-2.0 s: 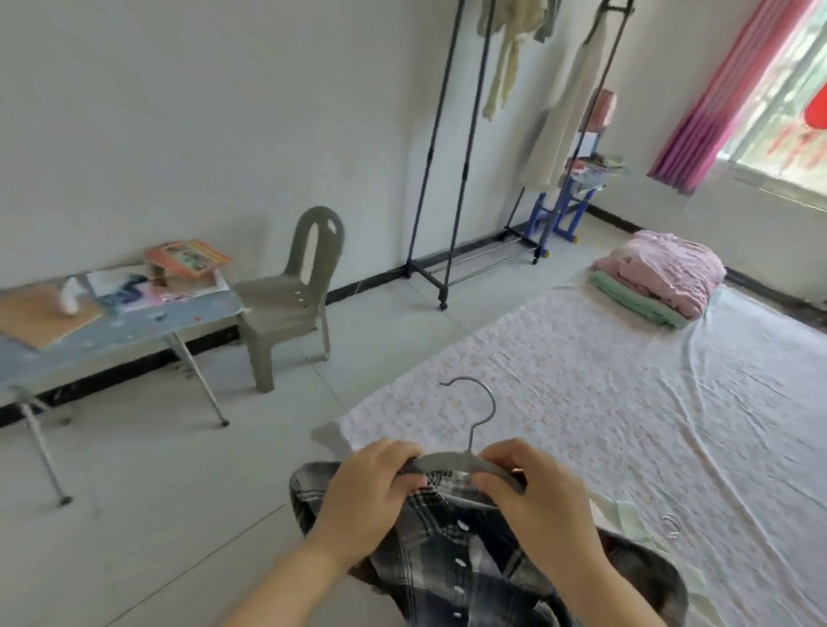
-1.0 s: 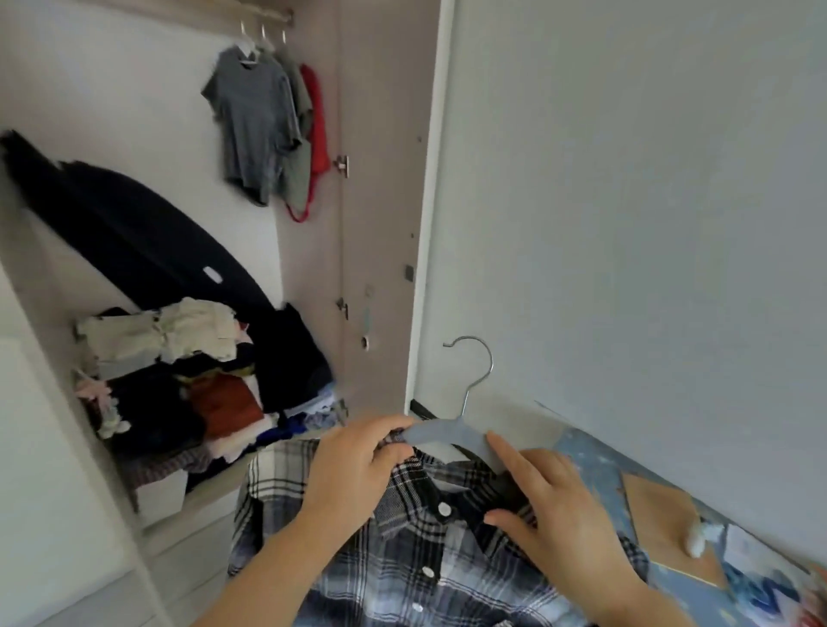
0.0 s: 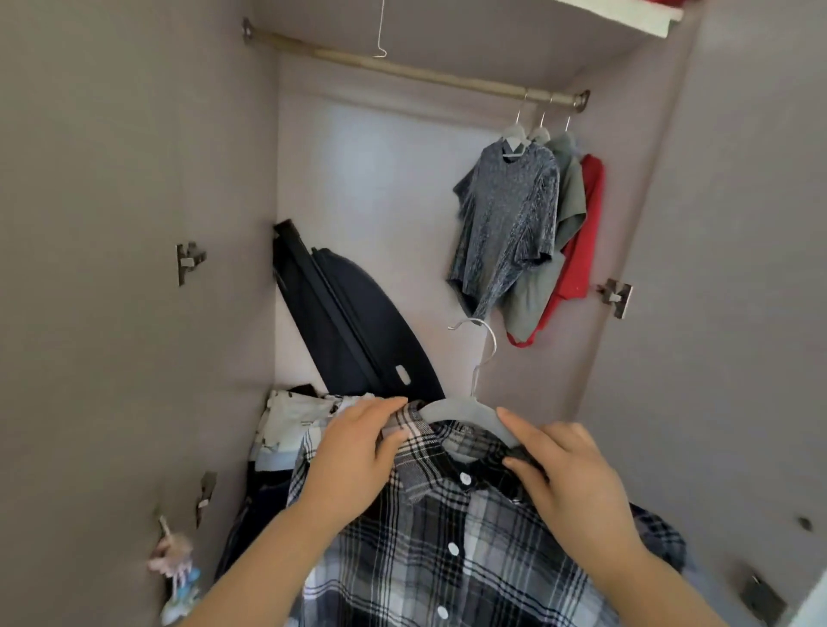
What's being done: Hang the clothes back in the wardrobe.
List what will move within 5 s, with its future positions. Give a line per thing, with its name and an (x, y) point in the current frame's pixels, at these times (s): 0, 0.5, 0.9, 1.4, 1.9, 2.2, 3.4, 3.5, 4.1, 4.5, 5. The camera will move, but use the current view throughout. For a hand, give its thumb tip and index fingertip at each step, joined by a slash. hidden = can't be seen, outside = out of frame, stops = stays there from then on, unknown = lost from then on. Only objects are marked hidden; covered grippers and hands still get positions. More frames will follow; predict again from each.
black and white plaid shirt on hanger: (452, 549) (453, 373) (465, 283) (483, 234) (480, 236) (481, 246) hidden hidden hidden hidden hidden
left hand: (405, 428)/(406, 394) (388, 276)/(389, 256) (383, 199)/(383, 177) (403, 167)/(402, 146) (406, 177)/(407, 157) (405, 191)/(406, 171) (261, 608)/(231, 603) outside unknown
right hand: (507, 471)/(502, 415) (470, 280)/(467, 249) (478, 179)/(477, 152) (500, 128)/(501, 104) (497, 145)/(502, 123) (493, 167)/(499, 139) (300, 548)/(271, 546) (282, 603)/(246, 609) unknown

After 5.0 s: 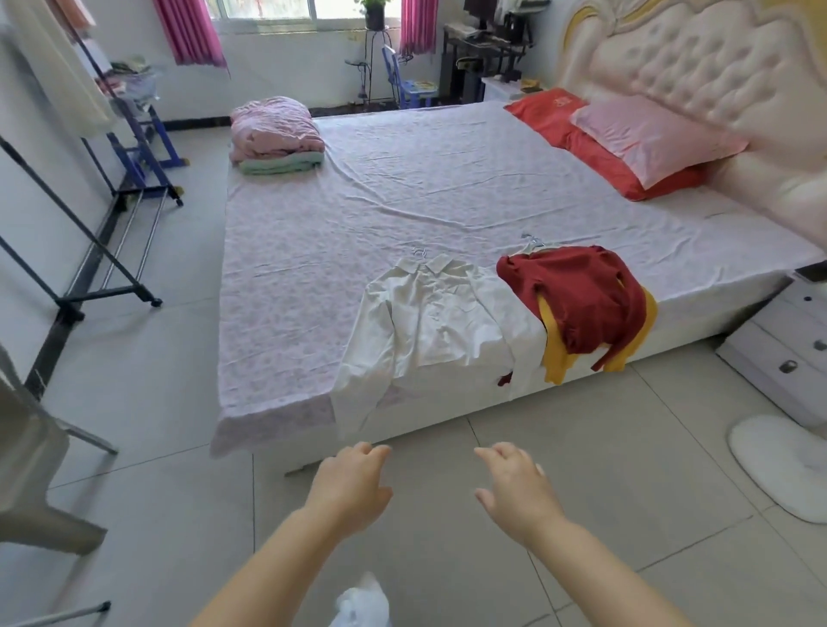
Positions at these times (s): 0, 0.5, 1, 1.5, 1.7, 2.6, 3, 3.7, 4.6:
plain white shirt on hanger: (437, 323) (437, 323) (437, 323) (431, 313) (430, 328) (423, 283) (375, 310) outside hidden
left hand: (393, 479)/(391, 436) (416, 309)/(413, 295) (409, 239)/(403, 232) (402, 250)/(395, 245) (400, 263)/(394, 259) (395, 216)/(386, 203) (322, 250)/(321, 255) outside unknown
right hand: (472, 477)/(474, 436) (466, 312)/(467, 296) (447, 243)/(444, 235) (429, 246)/(425, 247) (431, 253)/(428, 256) (413, 220)/(412, 211) (342, 238)/(339, 235) outside unknown

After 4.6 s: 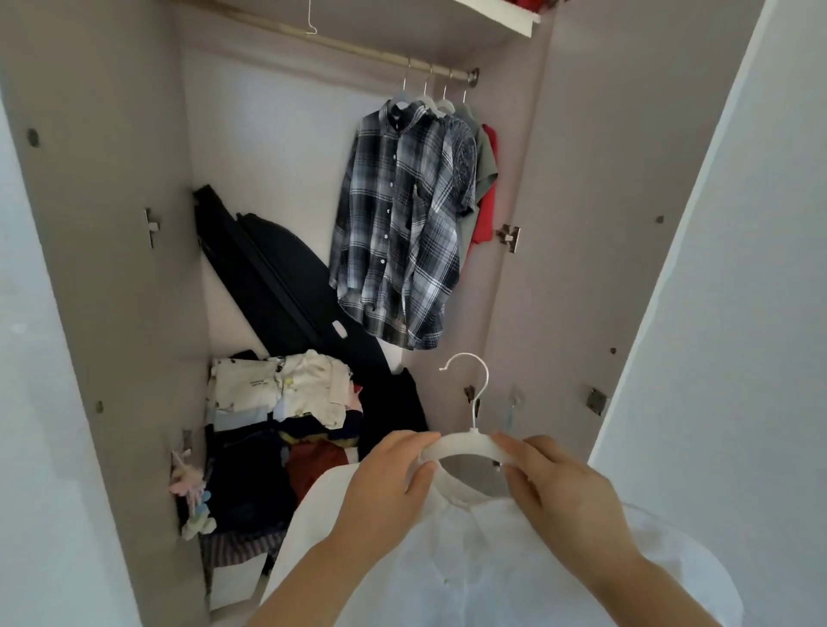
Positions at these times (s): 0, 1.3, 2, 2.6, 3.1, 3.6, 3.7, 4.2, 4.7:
plain white shirt on hanger: (472, 569) (389, 212) (384, 177) (370, 209) (370, 209) hidden hidden hidden hidden
left hand: (433, 455)/(440, 427) (330, 135)/(330, 120) (330, 113)/(329, 99) (318, 145)/(314, 128) (271, 274)/(261, 260) (258, 427)/(229, 429) (264, 466)/(231, 475) outside outside
right hand: (508, 485)/(495, 444) (403, 127)/(399, 127) (395, 98)/(389, 90) (376, 124)/(376, 108) (298, 284)/(294, 270) (264, 402)/(241, 400) (265, 432)/(239, 435) outside outside

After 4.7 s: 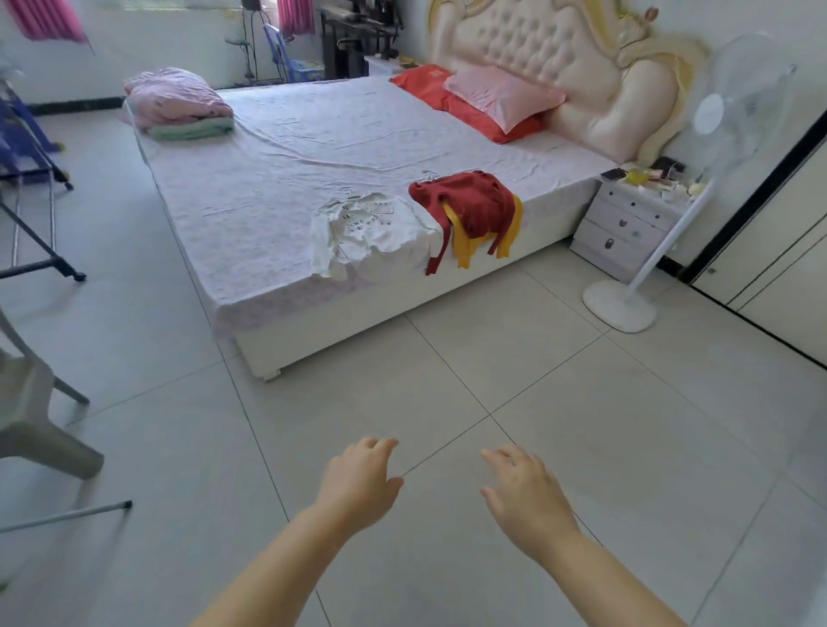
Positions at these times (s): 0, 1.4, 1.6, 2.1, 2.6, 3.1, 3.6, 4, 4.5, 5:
white shirt with black lettering on hanger: (375, 230) (375, 230) (375, 230) (375, 230) (366, 241) (370, 212) (345, 167) (312, 186) (304, 342) outside
left hand: (403, 467)/(397, 426) (361, 179)/(354, 175) (353, 165)/(346, 163) (344, 166)/(337, 166) (340, 189)/(336, 191) (339, 162)/(332, 158) (318, 110)/(318, 113) (290, 122)/(285, 118) (356, 246)/(339, 240) (461, 537)/(443, 584)
right hand: (478, 475)/(477, 440) (397, 177)/(394, 173) (382, 165)/(379, 162) (363, 171)/(362, 174) (356, 195)/(355, 195) (356, 161)/(351, 156) (337, 120)/(326, 105) (302, 128)/(284, 107) (305, 213)/(301, 195) (310, 468)/(326, 472)

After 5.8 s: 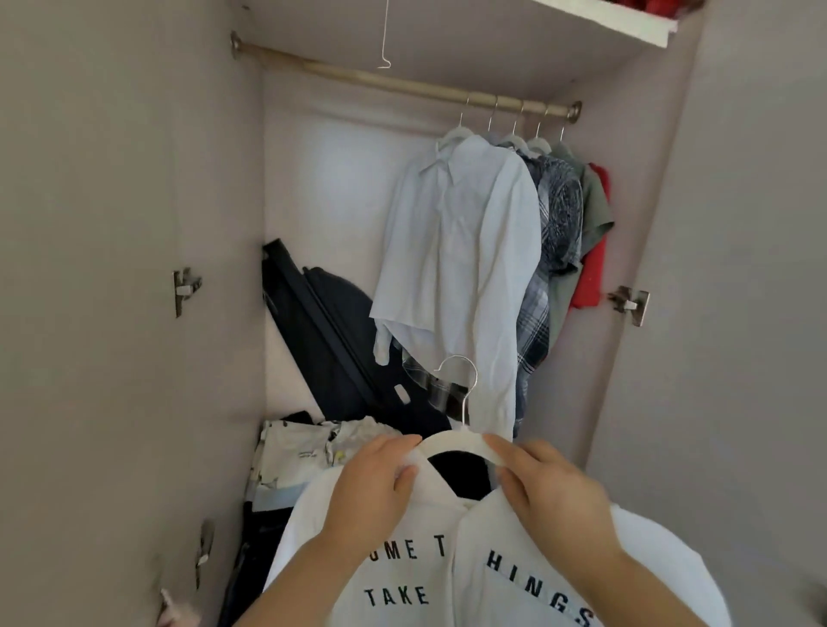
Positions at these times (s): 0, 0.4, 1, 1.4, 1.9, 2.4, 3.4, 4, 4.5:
white shirt with black lettering on hanger: (459, 569) (438, 378) (420, 236) (404, 237) (400, 275) (400, 275) hidden hidden hidden
left hand: (413, 458)/(421, 425) (388, 269)/(394, 251) (384, 160)/(381, 135) (377, 171)/(373, 148) (361, 212)/(357, 191) (301, 429)/(289, 417) unknown
right hand: (499, 506)/(483, 458) (463, 254)/(452, 233) (467, 132)/(458, 128) (452, 152)/(443, 138) (432, 197)/(430, 178) (340, 426)/(330, 406) unknown

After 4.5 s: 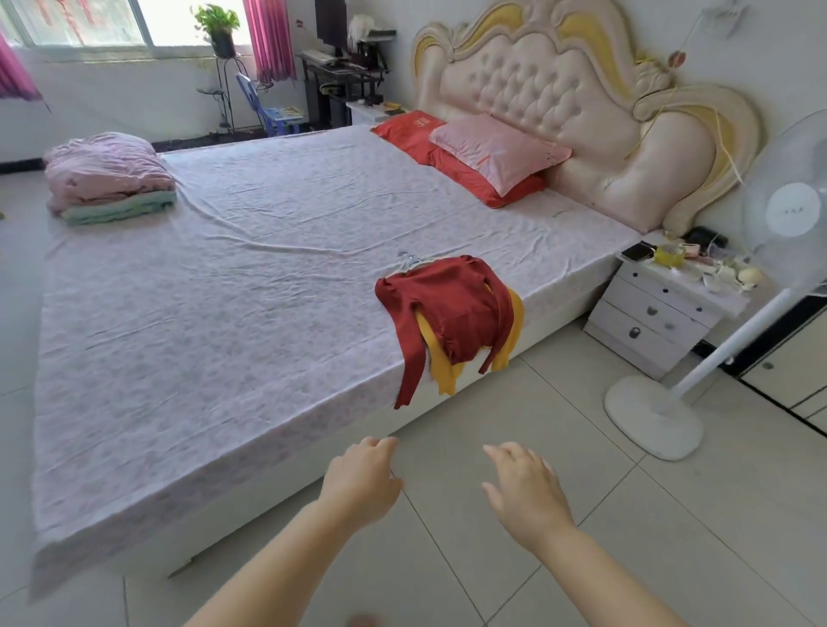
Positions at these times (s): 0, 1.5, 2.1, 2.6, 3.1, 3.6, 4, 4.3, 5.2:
dark red sweater on hanger: (450, 308) (450, 308) (439, 288) (460, 259) (531, 290) outside outside hidden hidden
left hand: (397, 470)/(397, 437) (412, 253)/(403, 250) (413, 243)/(404, 238) (445, 215)/(446, 208) (536, 213)/(546, 201) (776, 522)/(812, 531) unknown
right hand: (480, 471)/(481, 433) (429, 253)/(430, 254) (431, 241)/(429, 238) (461, 213)/(461, 198) (563, 238)/(573, 197) (745, 618)/outside unknown

